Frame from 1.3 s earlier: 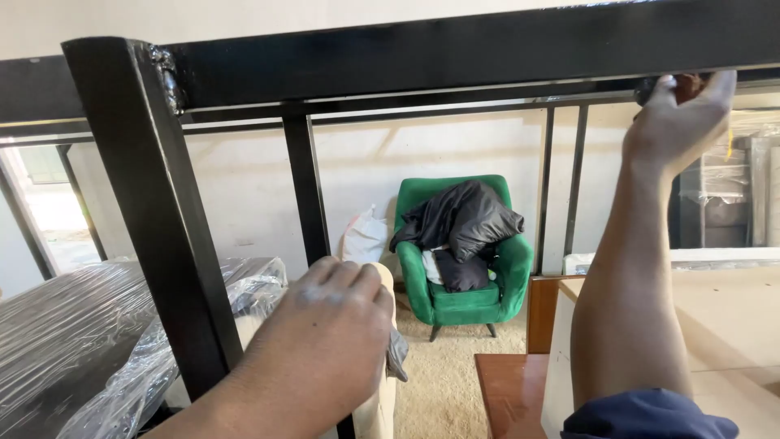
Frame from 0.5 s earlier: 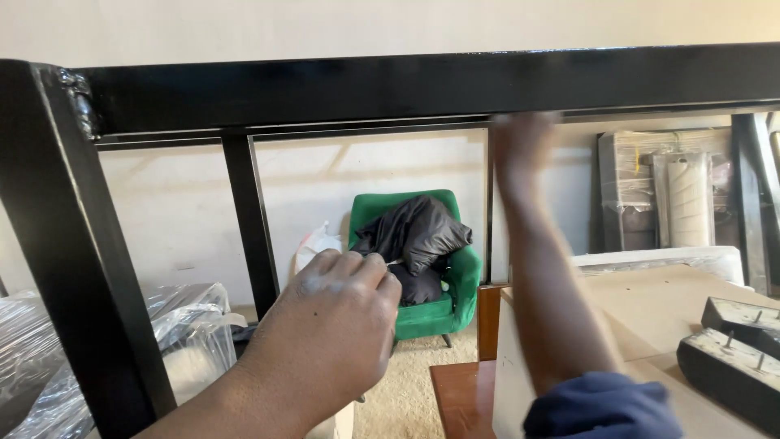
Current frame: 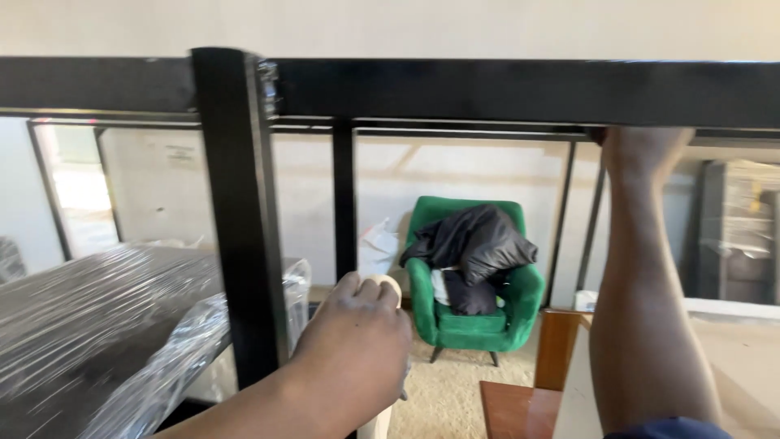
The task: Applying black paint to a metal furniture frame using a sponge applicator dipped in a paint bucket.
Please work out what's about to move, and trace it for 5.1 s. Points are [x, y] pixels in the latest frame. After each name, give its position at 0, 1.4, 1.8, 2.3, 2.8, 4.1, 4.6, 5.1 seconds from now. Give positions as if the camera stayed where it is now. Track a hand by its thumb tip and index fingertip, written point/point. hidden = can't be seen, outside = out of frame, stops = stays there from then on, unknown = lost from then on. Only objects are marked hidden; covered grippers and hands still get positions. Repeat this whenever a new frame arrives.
black paint-soaked sponge applicator: [597, 134] [391, 161] [371, 227] [337, 143] [354, 135] [344, 166] hidden hidden
left hand: [393, 351]/[386, 338] [381, 388]/[377, 353] [390, 406]/[379, 359] outside outside outside outside outside
right hand: [574, 135]/[572, 138] [397, 159]/[397, 156] [379, 224]/[378, 231] [331, 160]/[325, 164] [346, 158]/[343, 154] [343, 164]/[347, 160] [359, 330]/[348, 318] [347, 214]/[352, 226]

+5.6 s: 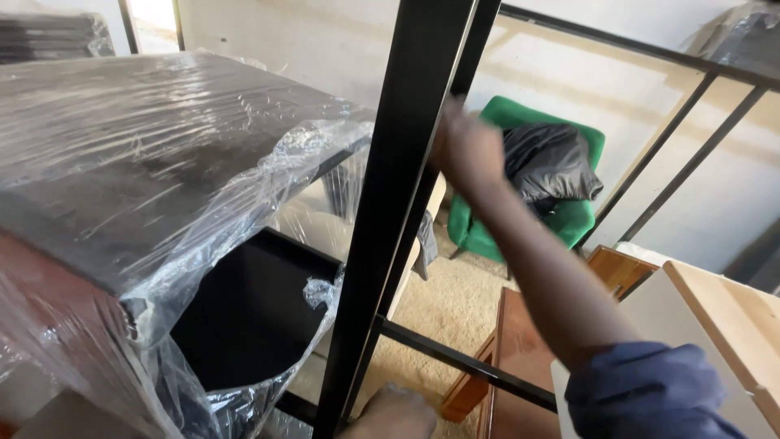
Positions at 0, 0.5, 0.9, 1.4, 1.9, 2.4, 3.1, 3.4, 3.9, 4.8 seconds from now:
black paint-soaked sponge applicator: hidden [388, 270] [381, 337] [380, 311] [437, 188] [387, 331] hidden hidden hidden [418, 360]
left hand: [412, 437]/outside outside/[408, 436] [401, 438]/[393, 417] [386, 435]/[379, 425] outside outside outside outside outside outside/[417, 412]
right hand: [447, 122]/[446, 121] [394, 278]/[387, 270] [383, 340]/[392, 339] [384, 311]/[384, 312] [438, 199]/[437, 189] [402, 339]/[393, 335] [364, 320]/[354, 325] [368, 324]/[363, 322] [431, 341]/[428, 344] [424, 361]/[424, 365]

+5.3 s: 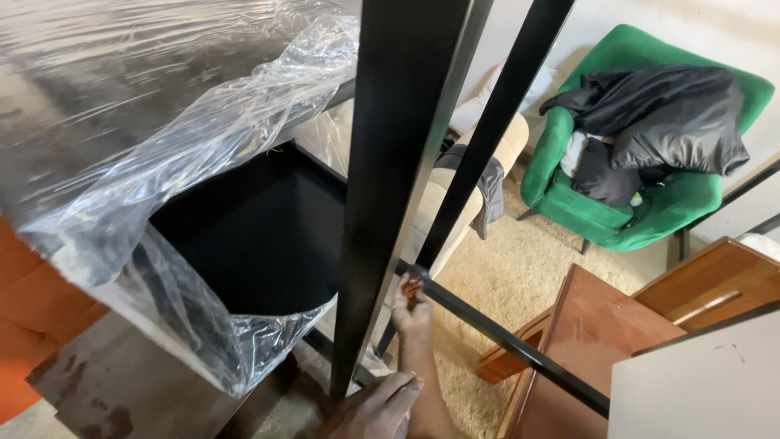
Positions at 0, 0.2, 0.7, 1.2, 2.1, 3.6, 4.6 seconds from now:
black paint-soaked sponge applicator: [414, 280] [462, 289] outside outside hidden outside outside
left hand: [397, 413]/[418, 380] outside/[424, 418] outside outside outside outside outside
right hand: [417, 287]/[417, 277] [467, 293]/[464, 284] outside outside outside outside outside

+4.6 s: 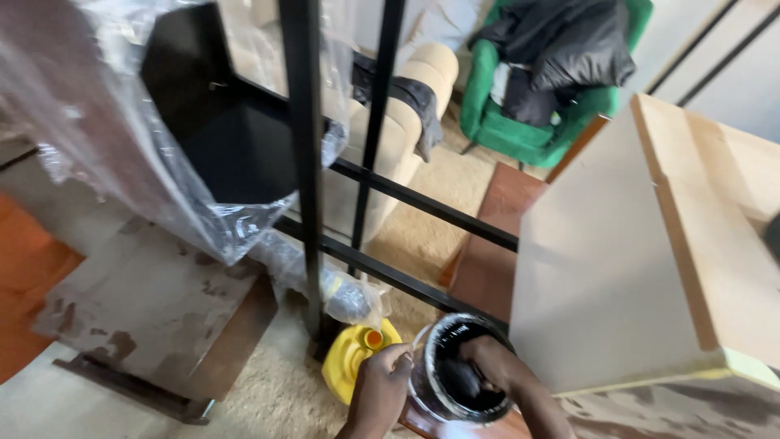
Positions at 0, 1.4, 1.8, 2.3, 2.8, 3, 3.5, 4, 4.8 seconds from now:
black paint-soaked sponge applicator: [463, 377] [302, 226] [316, 207] outside outside [294, 48] [295, 282] [340, 222] outside
purple paint bucket: [458, 370] [382, 328] stops
left hand: [405, 356]/[412, 346] [212, 271]/[234, 268] [241, 265]/[260, 260] [249, 187]/[285, 167] [203, 176]/[240, 168] [190, 200]/[222, 195] [204, 279]/[225, 276] [220, 267]/[245, 265] [288, 162]/[319, 139]
right hand: [461, 356]/[469, 367] [307, 242]/[298, 228] [314, 226]/[307, 210] outside outside [300, 59]/[288, 56] [298, 288]/[300, 278] [350, 221]/[349, 215] outside

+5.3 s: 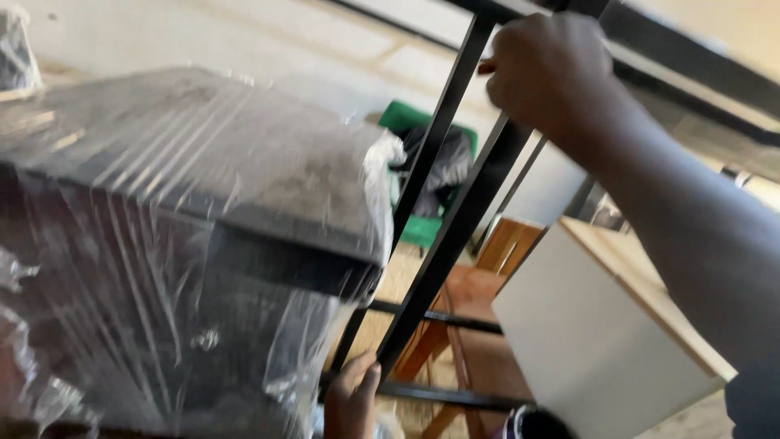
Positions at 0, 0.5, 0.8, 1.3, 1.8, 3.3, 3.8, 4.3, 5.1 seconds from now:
black paint-soaked sponge applicator: [490, 63] [384, 330] [351, 412] outside [347, 416] hidden hidden outside outside
purple paint bucket: [536, 427] [536, 427] [536, 427] [536, 427] [536, 427] hidden hidden hidden outside
left hand: [374, 367]/[375, 354] outside outside outside outside unknown
right hand: [498, 74]/[504, 84] [365, 351]/[371, 363] [328, 438]/[329, 434] outside [349, 416]/[344, 406] unknown

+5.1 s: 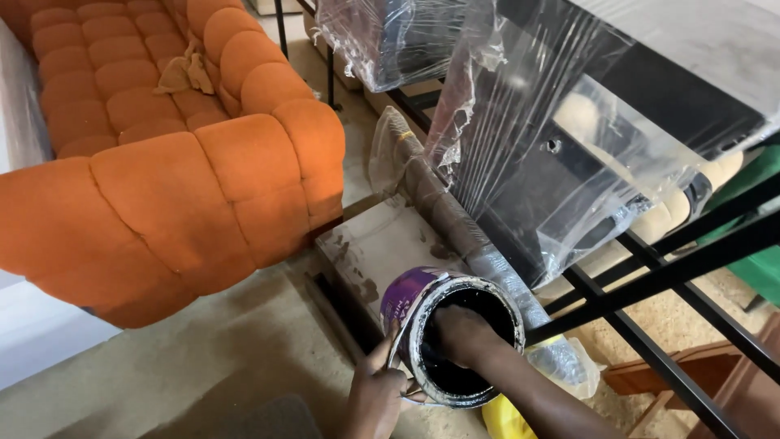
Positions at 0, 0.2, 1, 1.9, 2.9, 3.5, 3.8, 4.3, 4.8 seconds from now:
black paint-soaked sponge applicator: [434, 334] [433, 331] [424, 239] [375, 189] [379, 188] [385, 196] [387, 209] [399, 233] [390, 226]
purple paint bucket: [451, 334] [441, 323] [425, 213] [378, 146] [384, 180] [391, 184] [396, 186] [397, 186] [400, 191]
left hand: [403, 383]/[399, 321] [398, 370]/[393, 313] [399, 253]/[382, 221] [343, 159]/[365, 151] [353, 194]/[364, 183] [359, 194]/[369, 186] [362, 196]/[379, 189] [363, 194]/[379, 186] [367, 201]/[382, 191]
right hand: [433, 342]/[443, 336] [445, 324]/[442, 318] [418, 235]/[418, 234] [383, 191]/[382, 188] [386, 187]/[382, 185] [381, 204]/[387, 204] [392, 217]/[392, 212] [413, 231]/[406, 231] [397, 224]/[398, 224]

